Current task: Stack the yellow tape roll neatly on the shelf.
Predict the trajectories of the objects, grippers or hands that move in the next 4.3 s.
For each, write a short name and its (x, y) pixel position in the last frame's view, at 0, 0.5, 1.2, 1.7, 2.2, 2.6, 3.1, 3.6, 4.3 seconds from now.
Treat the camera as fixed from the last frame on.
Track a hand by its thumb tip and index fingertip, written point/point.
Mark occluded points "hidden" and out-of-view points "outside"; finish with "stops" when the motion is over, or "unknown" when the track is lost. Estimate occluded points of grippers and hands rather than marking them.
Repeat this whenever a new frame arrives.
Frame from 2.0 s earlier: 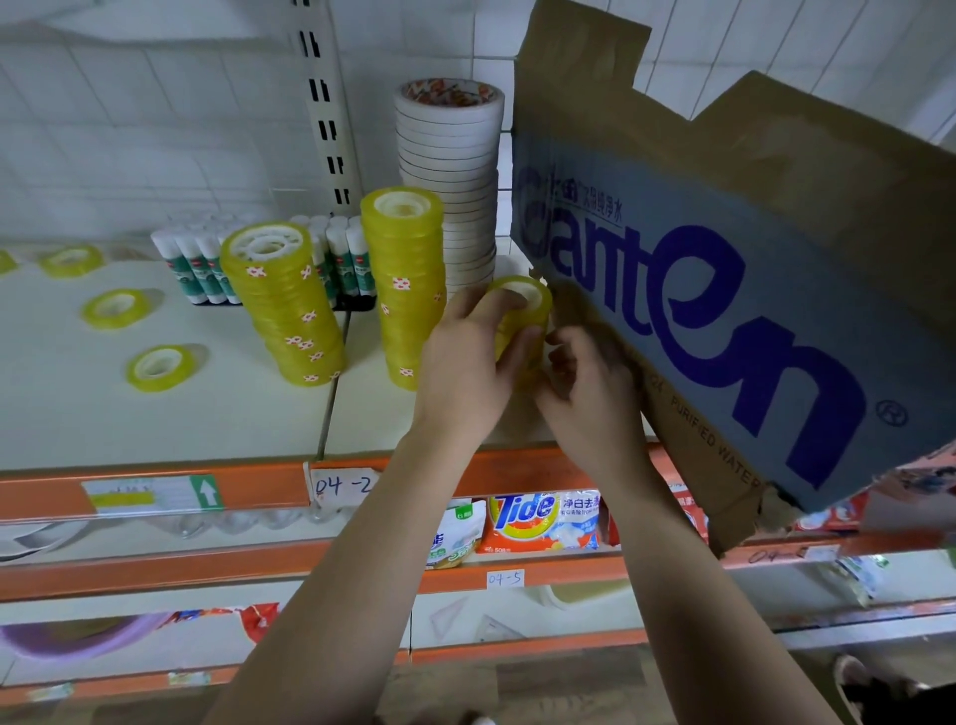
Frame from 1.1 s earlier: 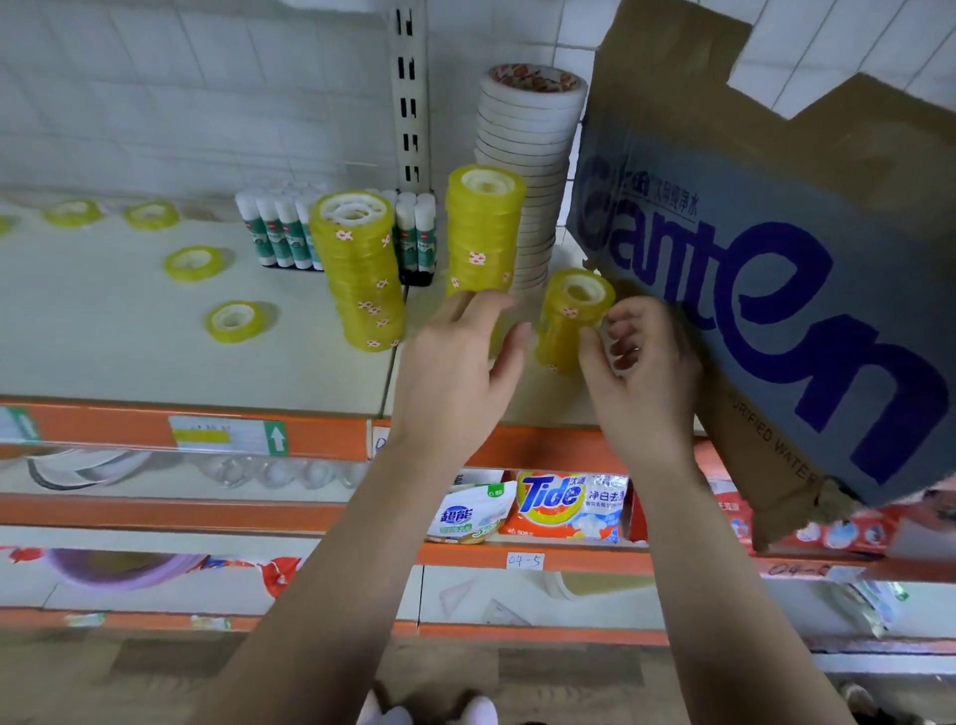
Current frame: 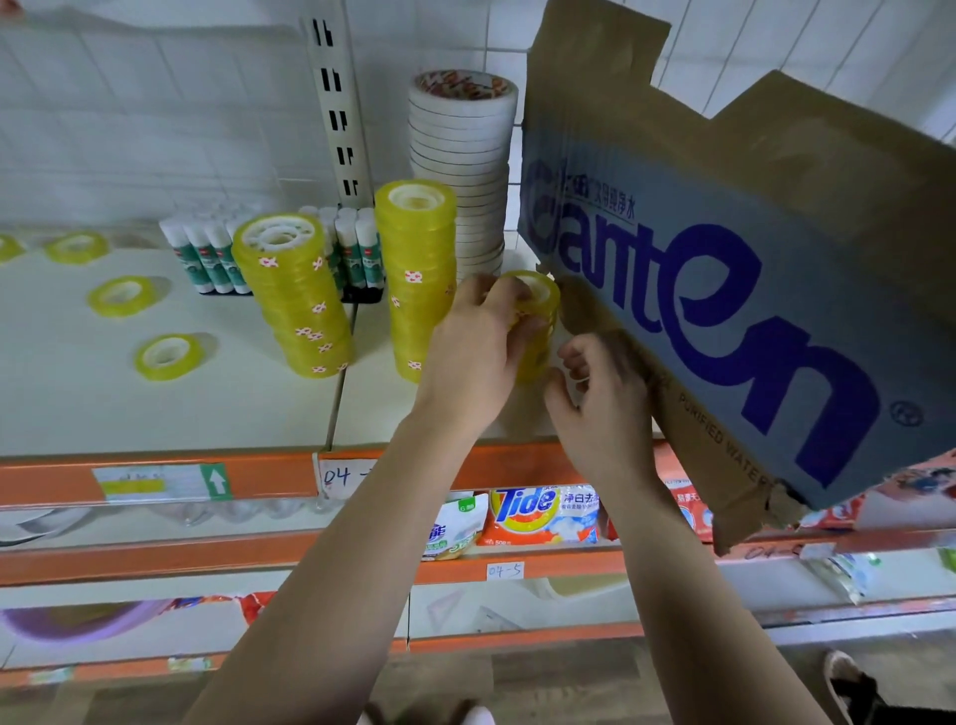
left hand: (532, 311)/(522, 291) (531, 314)/(519, 255) (295, 381)/(286, 388) outside outside outside outside outside outside
right hand: (549, 375)/(560, 356) (547, 376)/(553, 373) (368, 385)/(375, 379) outside outside outside outside outside outside

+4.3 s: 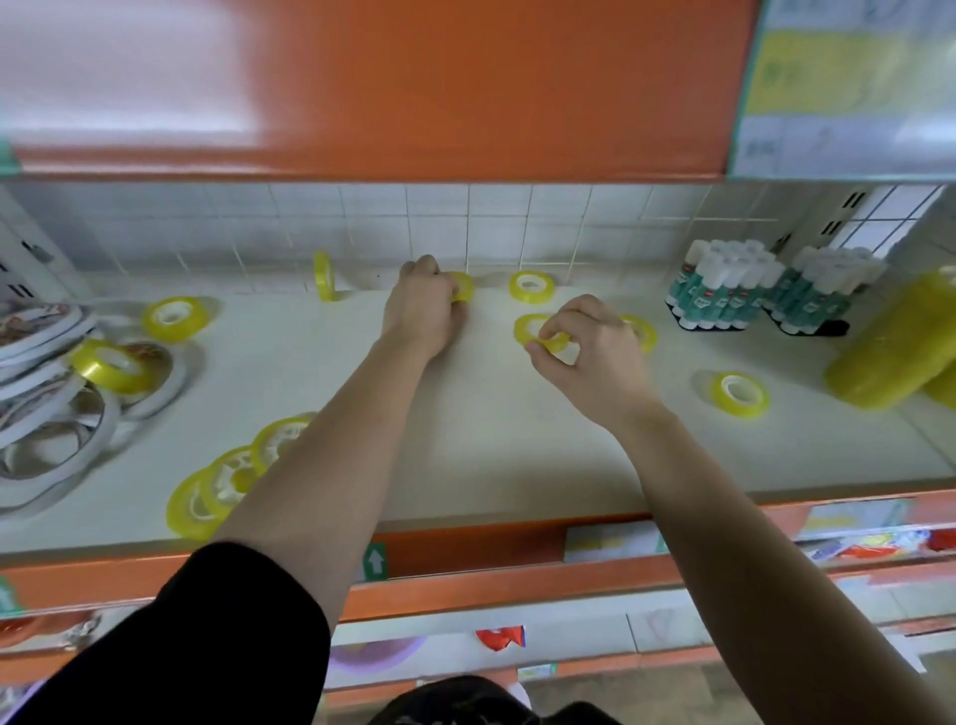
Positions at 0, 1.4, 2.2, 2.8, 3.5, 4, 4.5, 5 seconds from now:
yellow tape roll: (541, 332) (828, 416) outside outside outside outside outside outside
yellow tape roll: (456, 287) (734, 397) outside outside outside outside outside outside
left hand: (457, 300)/(449, 290) (744, 418)/(719, 407) outside outside outside outside outside outside
right hand: (533, 347)/(545, 342) (820, 427)/(825, 429) outside outside outside outside outside outside

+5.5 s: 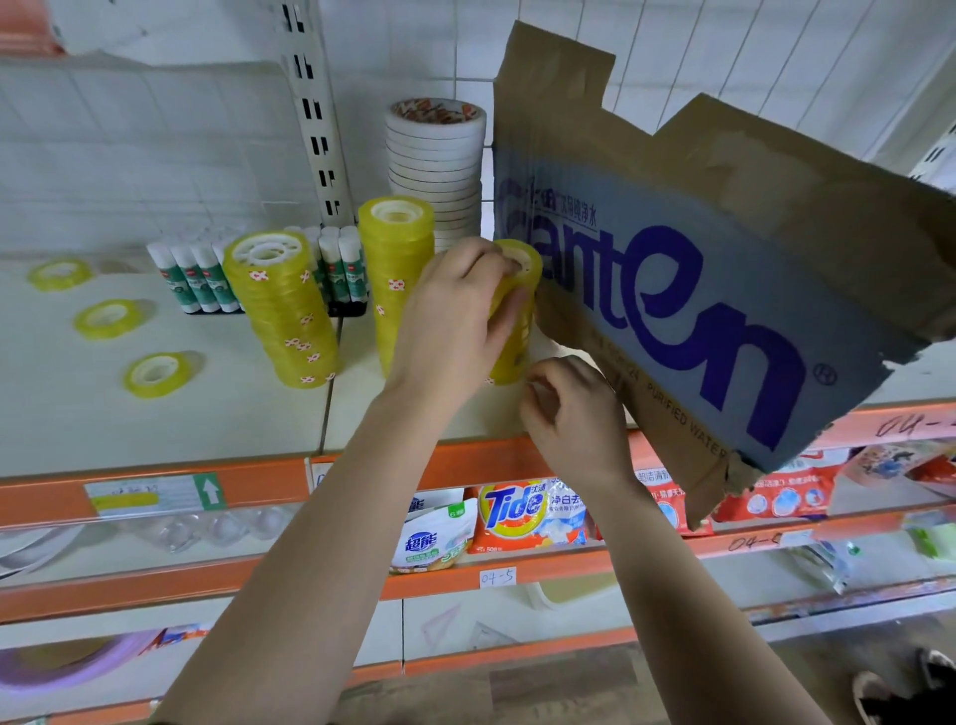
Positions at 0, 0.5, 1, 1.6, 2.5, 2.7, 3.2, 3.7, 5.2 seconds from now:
yellow tape roll: (60, 274) (60, 274) (60, 274) (60, 274) (60, 274) (60, 274) (60, 274) (56, 274) (145, 326)
left hand: (515, 287)/(504, 273) (515, 297)/(500, 282) (515, 298)/(501, 280) (469, 313)/(463, 301) outside outside outside outside (109, 330)/(112, 324)
right hand: (529, 390)/(529, 383) (534, 391)/(534, 396) (531, 391)/(533, 395) (526, 386)/(522, 385) outside outside outside (32, 284)/(59, 269) (129, 342)/(151, 336)

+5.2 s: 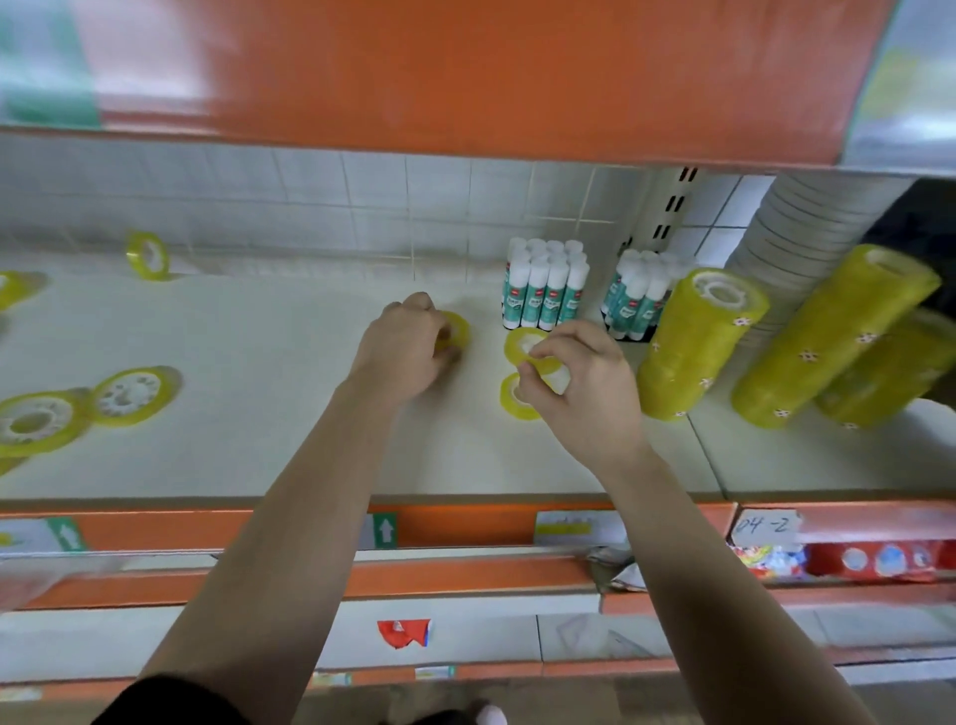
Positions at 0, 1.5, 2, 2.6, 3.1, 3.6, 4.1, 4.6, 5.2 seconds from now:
yellow tape roll: (532, 350) outside outside (951, 321) outside hidden hidden hidden hidden
yellow tape roll: (447, 333) (864, 406) (862, 422) (873, 427) outside outside outside stops
left hand: (454, 343)/(446, 336) (908, 431)/(858, 415) (901, 446)/(854, 432) (916, 448)/(866, 435) outside/(950, 403) outside outside outside outside
right hand: (526, 366)/(534, 359) outside outside (937, 343)/(937, 323) outside outside/(949, 404) (913, 425)/(911, 419) (912, 428)/(911, 426) outside/(934, 424)

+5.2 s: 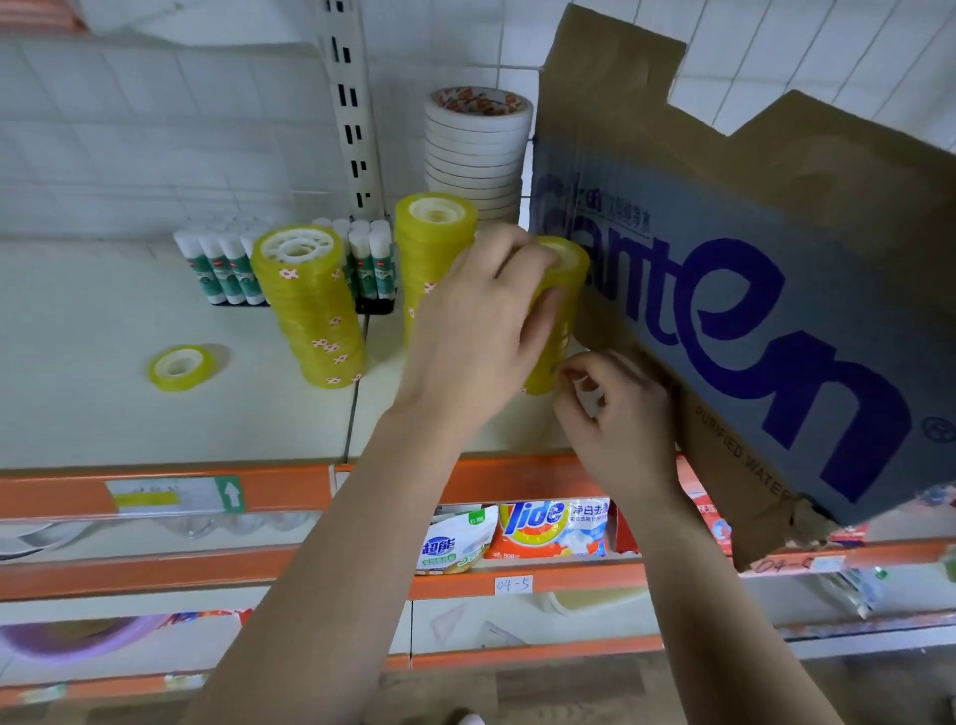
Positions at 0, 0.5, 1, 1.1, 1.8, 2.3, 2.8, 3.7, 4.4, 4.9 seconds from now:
yellow tape roll: (181, 366) (181, 366) (181, 366) (181, 366) (119, 350) outside outside outside outside (147, 365)
yellow tape roll: hidden hidden outside outside outside outside outside outside outside (9, 340)
left hand: (549, 283)/(545, 262) (277, 355)/(282, 358) outside/(13, 411) outside outside outside outside outside outside (10, 367)/(22, 351)
right hand: (563, 378)/(559, 380) (356, 390)/(350, 387) (152, 368)/(169, 362) (160, 371)/(176, 362) (99, 368)/(103, 358) outside outside outside outside (114, 391)/(140, 380)

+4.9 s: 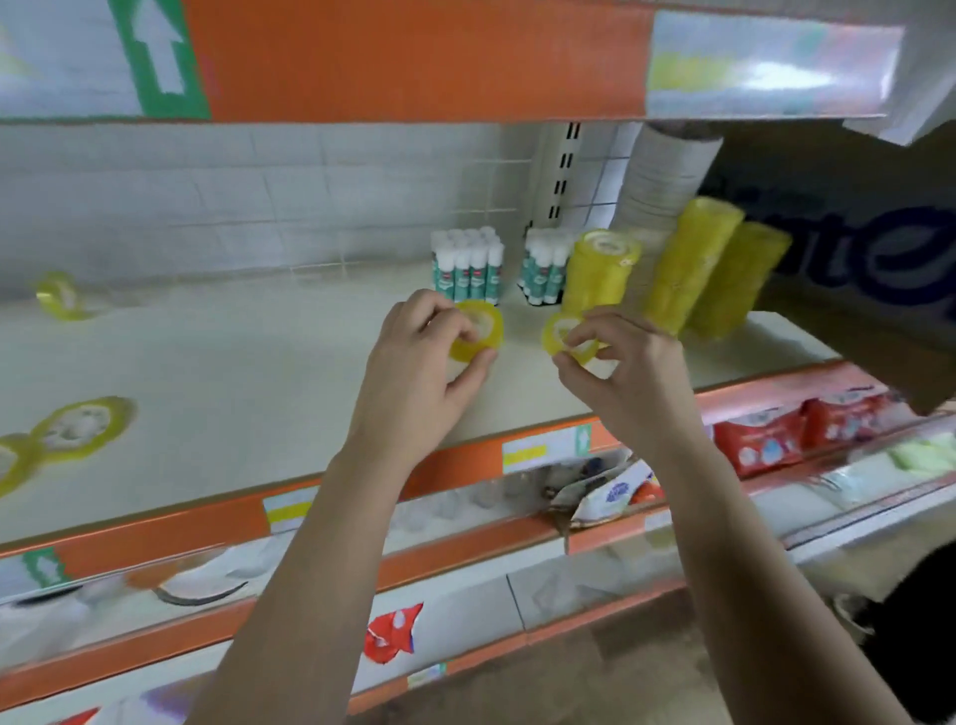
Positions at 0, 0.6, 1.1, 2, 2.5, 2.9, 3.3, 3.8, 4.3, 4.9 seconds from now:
yellow tape roll: (571, 336) (742, 278) (807, 229) (777, 228) (775, 229) (774, 229) (792, 218) (807, 292) (786, 312) (793, 314)
yellow tape roll: (474, 330) (658, 287) (724, 287) (732, 300) (735, 296) (732, 295) (746, 290) (826, 214) (773, 224) (775, 224)
left hand: (484, 350)/(462, 341) (671, 305)/(646, 295) (742, 300)/(712, 292) (750, 310)/(718, 307) (753, 306)/(722, 303) (750, 306)/(720, 301) (761, 301)/(732, 297) (827, 227)/(809, 217) (779, 240)/(763, 227) (782, 238)/(768, 221)
right hand: (560, 357)/(567, 348) (735, 296)/(738, 289) (806, 247)/(802, 239) (765, 240)/(761, 227) (766, 236)/(760, 231) (766, 237)/(759, 234) (785, 229)/(779, 227) (802, 306)/(796, 299) (777, 322)/(768, 320) (784, 324)/(775, 322)

